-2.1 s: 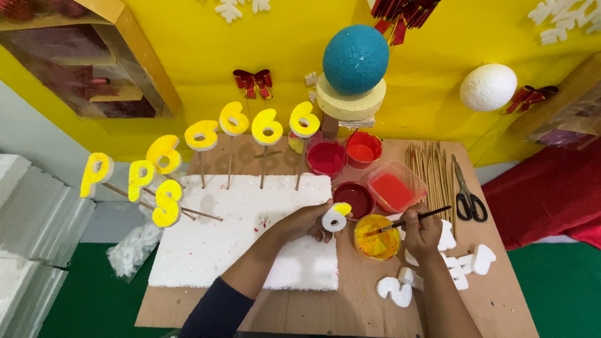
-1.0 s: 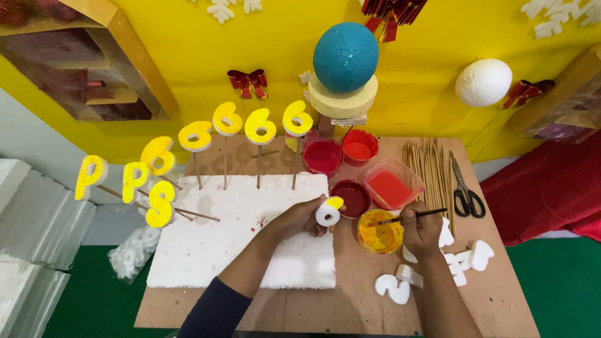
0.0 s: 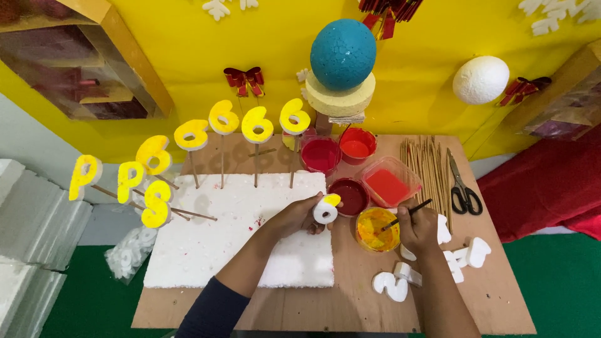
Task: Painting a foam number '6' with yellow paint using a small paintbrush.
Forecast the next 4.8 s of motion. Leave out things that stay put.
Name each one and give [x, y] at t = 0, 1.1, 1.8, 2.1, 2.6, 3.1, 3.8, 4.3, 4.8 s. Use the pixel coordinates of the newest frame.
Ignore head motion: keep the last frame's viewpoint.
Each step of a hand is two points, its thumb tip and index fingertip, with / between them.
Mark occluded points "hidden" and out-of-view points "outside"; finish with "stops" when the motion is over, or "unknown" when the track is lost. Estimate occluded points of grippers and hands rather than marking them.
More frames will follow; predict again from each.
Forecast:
small black-handled paintbrush: [405, 216] [444, 216] [397, 203] stops
left hand: [321, 191]/[338, 210] [318, 184]/[338, 204] [313, 181]/[336, 203] [316, 183]/[336, 203] stops
right hand: [405, 206]/[400, 218] [461, 217]/[441, 208] [416, 203]/[418, 203] [411, 205]/[414, 204] stops

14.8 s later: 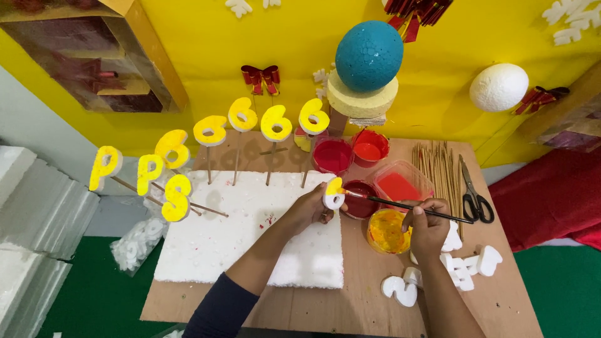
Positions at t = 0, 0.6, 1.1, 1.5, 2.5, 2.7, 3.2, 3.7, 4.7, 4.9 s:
small black-handled paintbrush: [406, 206] [413, 207] [450, 227] [432, 217] [438, 218] [434, 219] [423, 220] [426, 221] [424, 218] [429, 218]
right hand: [418, 208]/[425, 209] [427, 206]/[434, 207] [471, 217]/[449, 213] [445, 207]/[426, 213] [443, 202]/[431, 217] [438, 203]/[430, 216] [424, 205]/[416, 218] [424, 206]/[418, 218] [425, 203]/[417, 218] [436, 203]/[422, 218]

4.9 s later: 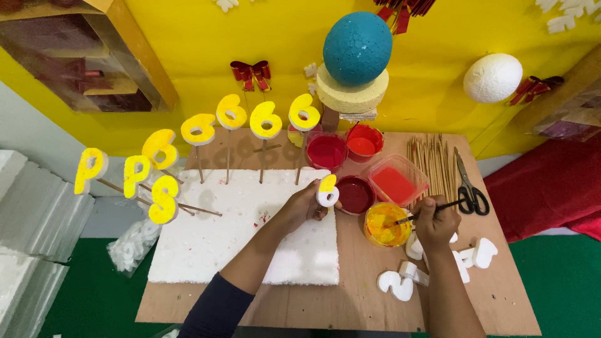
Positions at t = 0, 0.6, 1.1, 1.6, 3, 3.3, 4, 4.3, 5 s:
small black-handled paintbrush: [426, 212] [468, 213] [418, 192] [406, 195] [403, 199] [401, 199] [404, 199] [407, 197] [401, 202]
right hand: [433, 197]/[419, 213] [526, 209]/[483, 205] [450, 191]/[439, 189] [424, 194]/[426, 191] [414, 199]/[417, 197] [413, 199]/[415, 198] [416, 198]/[418, 197] [420, 198]/[423, 196] [406, 201]/[409, 199]

